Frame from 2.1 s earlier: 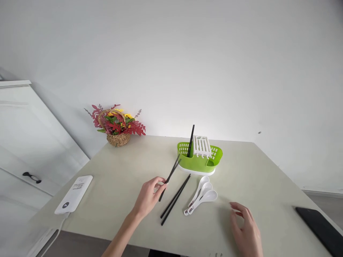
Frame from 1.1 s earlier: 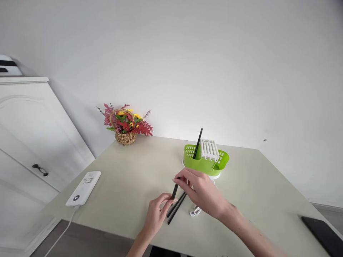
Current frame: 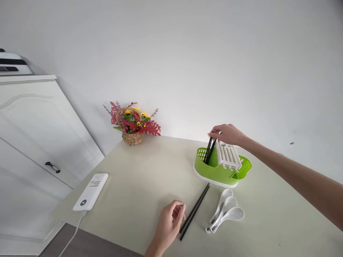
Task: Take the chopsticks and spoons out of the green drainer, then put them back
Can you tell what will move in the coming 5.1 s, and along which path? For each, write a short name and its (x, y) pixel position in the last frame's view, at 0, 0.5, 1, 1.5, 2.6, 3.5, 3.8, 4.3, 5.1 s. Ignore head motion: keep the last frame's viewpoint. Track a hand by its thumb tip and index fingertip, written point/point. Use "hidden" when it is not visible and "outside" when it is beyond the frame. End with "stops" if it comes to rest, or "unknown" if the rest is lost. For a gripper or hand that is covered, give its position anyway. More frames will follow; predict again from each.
pair of black chopsticks: (209, 150) (213, 144) stops
pair of black chopsticks: (195, 210) (195, 210) (198, 207) (202, 198) (219, 217) (214, 217) (210, 217) (208, 217) (217, 228)
left hand: (185, 207)/(186, 214) (189, 212)/(189, 214) (192, 218)/(191, 213) (191, 207)/(193, 210) (213, 226)/(212, 229) (208, 231)/(210, 224) (208, 232)/(209, 225) (206, 233)/(208, 234) (231, 222)/(228, 216)
right hand: (209, 133)/(211, 138) (225, 146)/(220, 142) (255, 223)/(249, 218) (265, 231)/(260, 227) (228, 218)/(220, 210) (220, 215)/(220, 223) (215, 217)/(220, 229) (212, 220)/(220, 235) (211, 223)/(220, 239)

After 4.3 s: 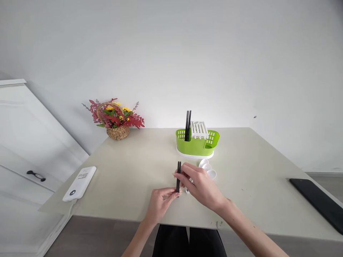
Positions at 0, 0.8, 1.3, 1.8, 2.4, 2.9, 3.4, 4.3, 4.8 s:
pair of black chopsticks: (178, 178) (179, 178) (177, 159) (172, 107) (182, 125) stops
white soup spoon: (209, 176) (209, 176) (209, 176) (209, 176) (209, 176) (209, 176) (209, 176) (202, 181) (201, 183)
left hand: (180, 192)/(183, 194) (184, 166)/(185, 166) (177, 132)/(173, 134) (168, 85)/(162, 89) (187, 110)/(182, 112) (187, 115)/(185, 116) (163, 146)/(162, 148) (174, 176)/(175, 180) (196, 195)/(196, 185)
right hand: (177, 174)/(183, 183) (177, 178)/(184, 187) (187, 187)/(193, 199) (229, 174)/(227, 182) (226, 174)/(226, 182) (226, 174)/(226, 183) (225, 174)/(224, 180) (212, 174)/(213, 180) (210, 176)/(212, 183)

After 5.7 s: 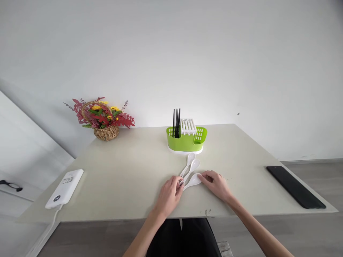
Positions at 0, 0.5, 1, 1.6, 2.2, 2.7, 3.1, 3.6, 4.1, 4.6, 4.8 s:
white soup spoon: (192, 182) (194, 179) (184, 124) (177, 138) (174, 136) stops
white soup spoon: (191, 171) (191, 171) (191, 171) (191, 171) (191, 171) (189, 172) (192, 174) (200, 172) (195, 172) (176, 171) (158, 134)
left hand: (183, 185)/(184, 182) (174, 176)/(175, 180) (175, 181)/(177, 182) (175, 183)/(177, 185) (176, 182)/(177, 183) (184, 183)/(184, 185) (190, 182)/(187, 191) (193, 186)/(195, 198) (183, 189)/(183, 182) (168, 160)/(170, 162) (148, 128)/(149, 128)
right hand: (199, 175)/(202, 181) (207, 171)/(207, 180) (192, 122)/(195, 122) (178, 137)/(177, 139) (204, 156)/(200, 149) (220, 173)/(218, 171) (212, 177)/(211, 174) (199, 181)/(189, 180) (196, 181)/(201, 205) (196, 182)/(197, 197) (208, 170)/(201, 170)

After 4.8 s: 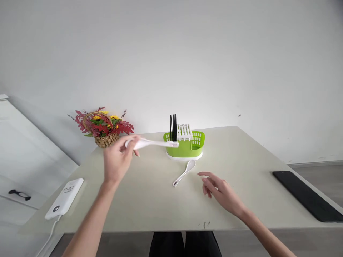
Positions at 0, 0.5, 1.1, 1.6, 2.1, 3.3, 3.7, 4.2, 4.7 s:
white soup spoon: (150, 143) (164, 135) (166, 142) stops
white soup spoon: (185, 173) (185, 173) (185, 173) (185, 173) (195, 187) (163, 133) (163, 137) stops
left hand: (138, 139)/(140, 138) (162, 131)/(166, 129) (164, 140)/(171, 140) (166, 163)/(165, 159) (201, 175)/(203, 173) (161, 131)/(161, 130) (162, 135)/(165, 135) (150, 156)/(146, 151) unknown
right hand: (204, 179)/(199, 178) (210, 181)/(208, 184) (210, 180)/(209, 184) (211, 180)/(209, 184) (212, 180)/(210, 184) (210, 181)/(209, 186) (210, 182)/(210, 186) (210, 182)/(210, 182) (203, 187)/(205, 171)

